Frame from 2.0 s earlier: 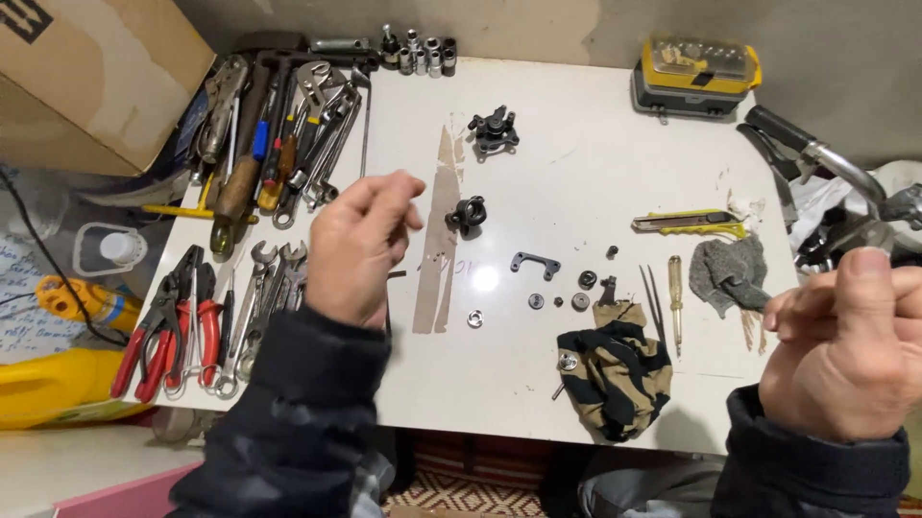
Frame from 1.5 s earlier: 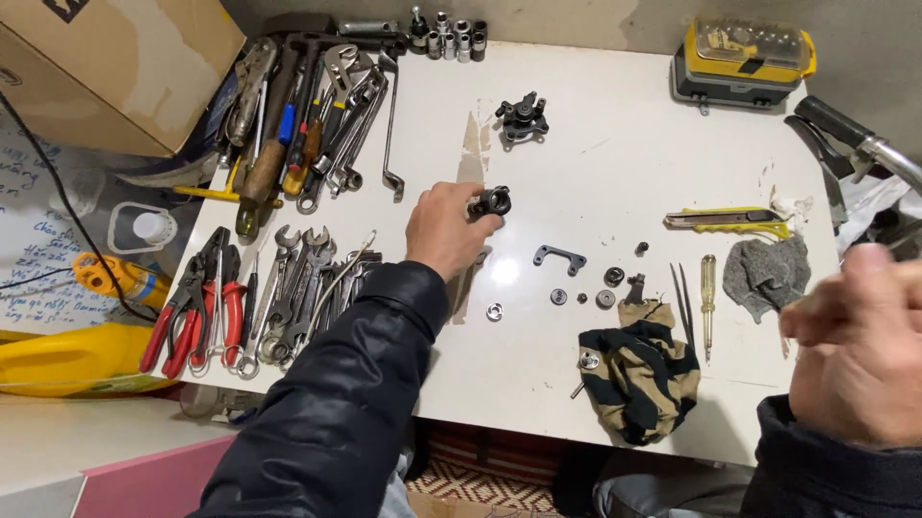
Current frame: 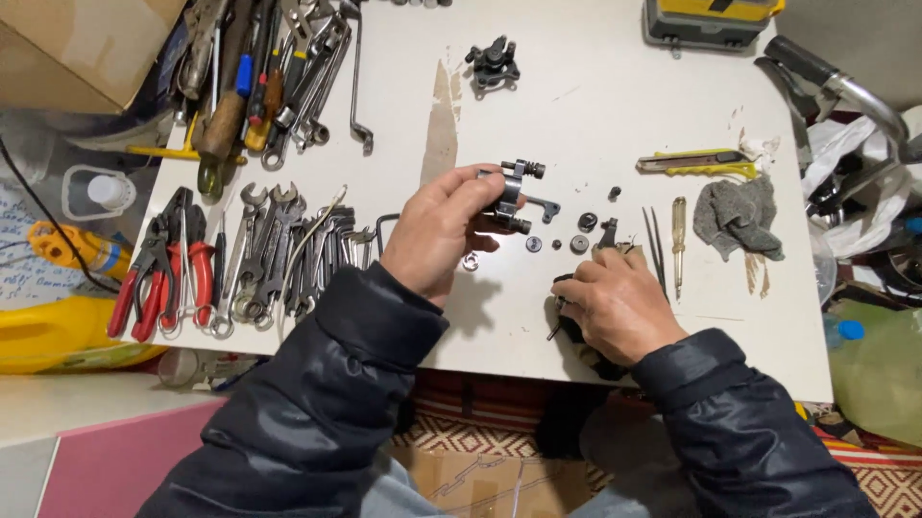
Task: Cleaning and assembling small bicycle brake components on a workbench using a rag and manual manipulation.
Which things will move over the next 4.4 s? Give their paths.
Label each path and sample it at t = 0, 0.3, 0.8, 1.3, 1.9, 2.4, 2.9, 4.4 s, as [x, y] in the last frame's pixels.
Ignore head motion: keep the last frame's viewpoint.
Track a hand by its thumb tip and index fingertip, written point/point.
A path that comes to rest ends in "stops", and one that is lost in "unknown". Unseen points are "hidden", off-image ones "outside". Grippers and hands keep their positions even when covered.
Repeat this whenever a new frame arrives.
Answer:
black brake caliper body: [507, 197] [469, 208] [434, 253] [437, 264] [442, 280] stops
black and tan striped rag: [594, 338] [594, 338] [594, 338] [579, 312] [661, 307] hidden hidden hidden
small silver flanged pin: hidden [550, 294] [521, 273] [522, 275] [547, 271] hidden hidden hidden
left hand: [497, 178]/[501, 174] [472, 191]/[472, 184] [438, 264]/[426, 252] [493, 265]/[490, 241] [538, 267]/[537, 270] [605, 259]/[610, 264] [612, 275]/[613, 263] [608, 278]/[622, 262]
right hand: [565, 310]/[560, 292] [557, 293]/[562, 286] [528, 272]/[531, 262] [587, 332]/[625, 278] [681, 292]/[672, 260] [647, 295]/[636, 248] [650, 290]/[653, 258] [640, 272]/[639, 251]

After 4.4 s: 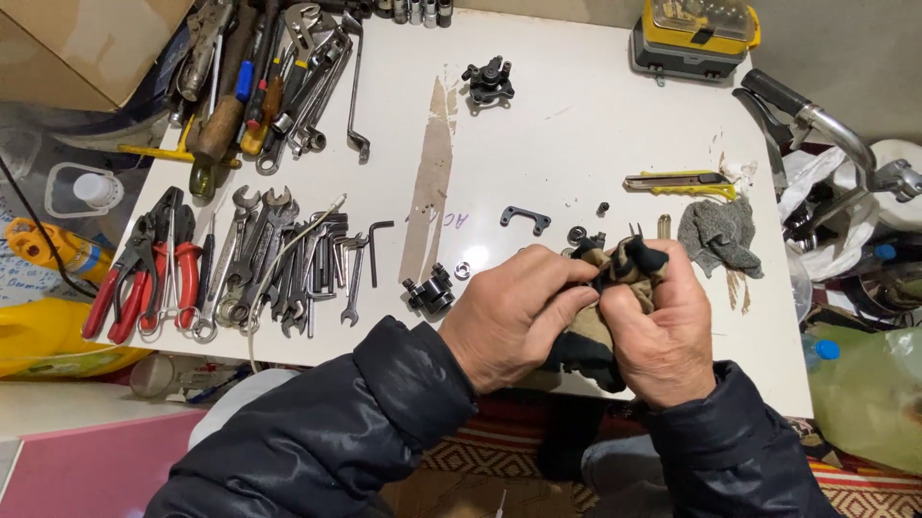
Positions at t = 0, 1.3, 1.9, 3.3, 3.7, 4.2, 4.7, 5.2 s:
black and tan striped rag: [602, 314] [625, 288] [620, 313] [607, 328] [602, 324] [601, 325] [602, 326] [605, 280]
small silver flanged pin: hidden [583, 244] [597, 268] [599, 275] [592, 287] [587, 284] [588, 278] [574, 245]
left hand: [588, 286]/[600, 272] [570, 245]/[583, 236] [598, 300]/[601, 257] [601, 305]/[599, 261] [587, 303]/[591, 255] [586, 306]/[589, 257] [587, 304]/[592, 260] [561, 251]/[580, 240]
right hand: [616, 285]/[615, 266] [660, 268]/[659, 230] [628, 279]/[626, 251] [630, 275]/[614, 258] [609, 285]/[608, 268] [614, 280]/[610, 271] [614, 278]/[615, 267] [630, 277]/[623, 243]

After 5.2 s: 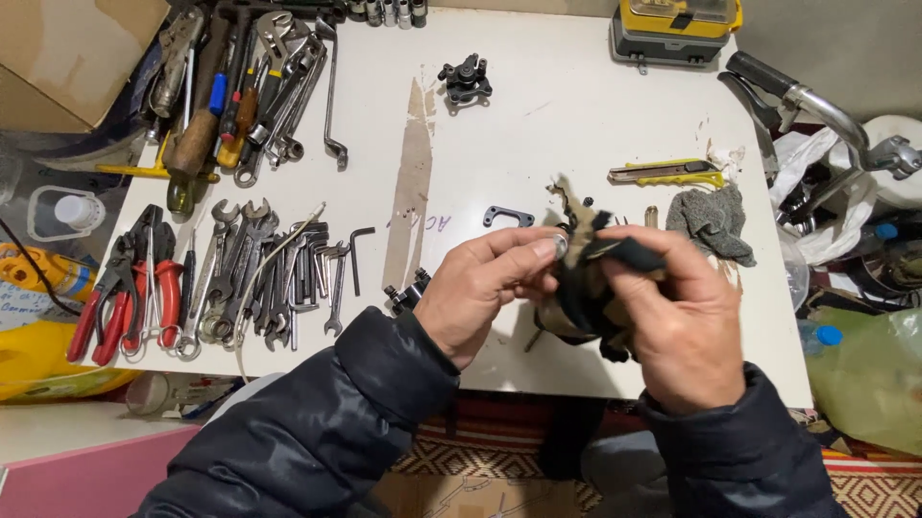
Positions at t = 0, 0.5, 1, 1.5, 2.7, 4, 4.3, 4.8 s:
black and tan striped rag: [592, 281] [577, 302] [575, 320] [576, 290] [580, 282] [570, 344] [570, 344] [580, 356]
small silver flanged pin: [558, 246] [554, 252] [551, 258] [549, 264] hidden hidden hidden hidden
left hand: [544, 253]/[565, 241] [552, 263]/[572, 269] [568, 290]/[569, 288] [540, 246]/[552, 253] [562, 260]/[570, 266] [574, 276]/[564, 259] [565, 277]/[563, 256] [573, 287]/[572, 267]
right hand: [617, 277]/[609, 242] [592, 301]/[581, 268] [589, 310]/[578, 291] [573, 291]/[576, 255] [588, 284]/[603, 227] [585, 302]/[573, 261] [586, 298]/[574, 262] [603, 292]/[586, 267]

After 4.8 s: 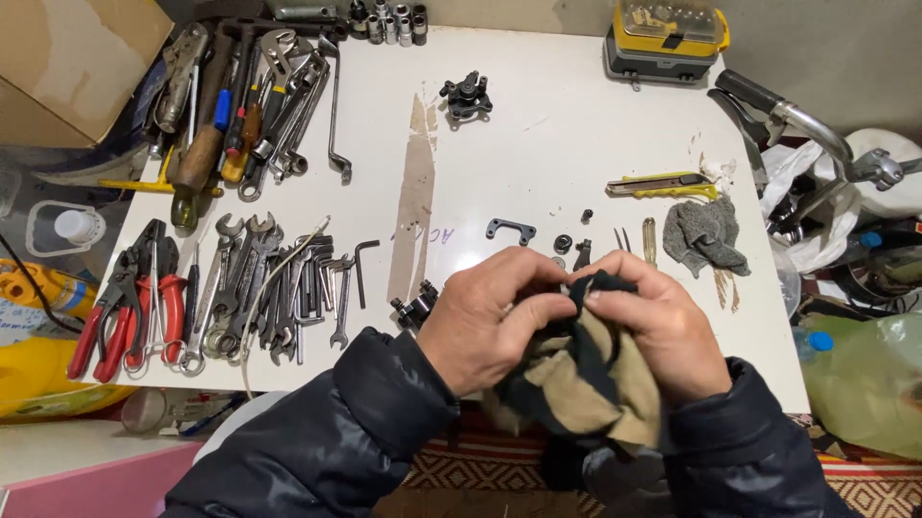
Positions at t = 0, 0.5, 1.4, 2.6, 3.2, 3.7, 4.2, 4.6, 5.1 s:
black and tan striped rag: [576, 364] [562, 323] [584, 329] [582, 351] [588, 347] [584, 325] [583, 323] [587, 329] [587, 314]
small silver flanged pin: hidden [554, 269] [567, 271] [570, 296] [574, 291] [572, 317] hidden hidden hidden
left hand: [569, 297]/[568, 278] [542, 278]/[551, 273] [563, 308]/[573, 246] [570, 330]/[576, 284] [575, 326]/[573, 280] [572, 315]/[584, 280] [554, 324]/[584, 286] [568, 310]/[583, 260] [563, 296]/[573, 282]
right hand: [597, 301]/[580, 278] [583, 317]/[570, 276] [596, 286]/[588, 261] [600, 313]/[589, 273] [610, 314]/[595, 267] [602, 307]/[608, 293] [590, 323]/[606, 308] [610, 305]/[608, 279] [580, 321]/[592, 299]

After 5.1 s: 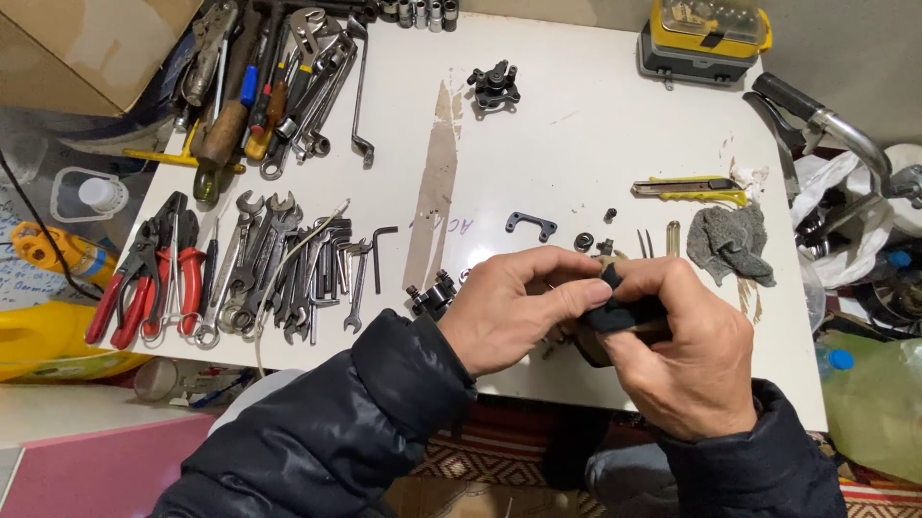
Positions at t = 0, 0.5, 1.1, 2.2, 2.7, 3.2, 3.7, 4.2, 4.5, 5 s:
black and tan striped rag: [617, 315] [614, 346] [595, 362] [599, 334] [626, 297] [588, 316] [579, 292] [576, 305] [586, 317] [574, 304]
small silver flanged pin: hidden [604, 293] hidden [592, 272] [550, 250] [554, 251] [565, 263] [577, 276] [584, 285] hidden
left hand: [594, 295]/[603, 281] [594, 315]/[606, 294] [594, 307]/[602, 278] [569, 275]/[584, 258] [539, 240]/[564, 225] [551, 272]/[570, 233] [547, 294]/[578, 235] [537, 315]/[586, 247] [579, 295]/[578, 278] [564, 304]/[575, 314]
right hand: [607, 321]/[622, 299] [647, 311]/[653, 277] [643, 311]/[630, 281] [632, 315]/[619, 278] [672, 273]/[667, 250] [632, 293]/[606, 263] [599, 301]/[590, 264] [585, 323]/[572, 278] [623, 287]/[618, 262] [603, 310]/[597, 281]

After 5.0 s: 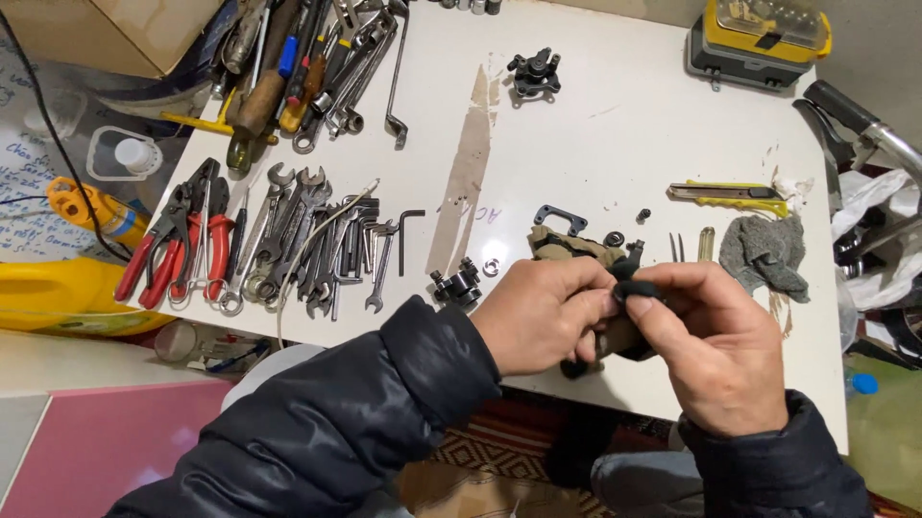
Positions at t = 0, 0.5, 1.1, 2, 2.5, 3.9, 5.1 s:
black and tan striped rag: [612, 305] [611, 301] [610, 302] [602, 300] [610, 280] [609, 301] [600, 308]
left hand: [602, 303]/[613, 316] [606, 293]/[606, 316] [606, 278]/[603, 307] [599, 278]/[592, 322] [611, 284]/[601, 311] [602, 261]/[597, 309] [608, 275]/[616, 305]
right hand: [643, 313]/[639, 283] [644, 319]/[644, 280] [643, 308]/[644, 274] [631, 305]/[631, 281] [660, 283]/[663, 253] [646, 303]/[645, 277] [628, 318]/[634, 279]

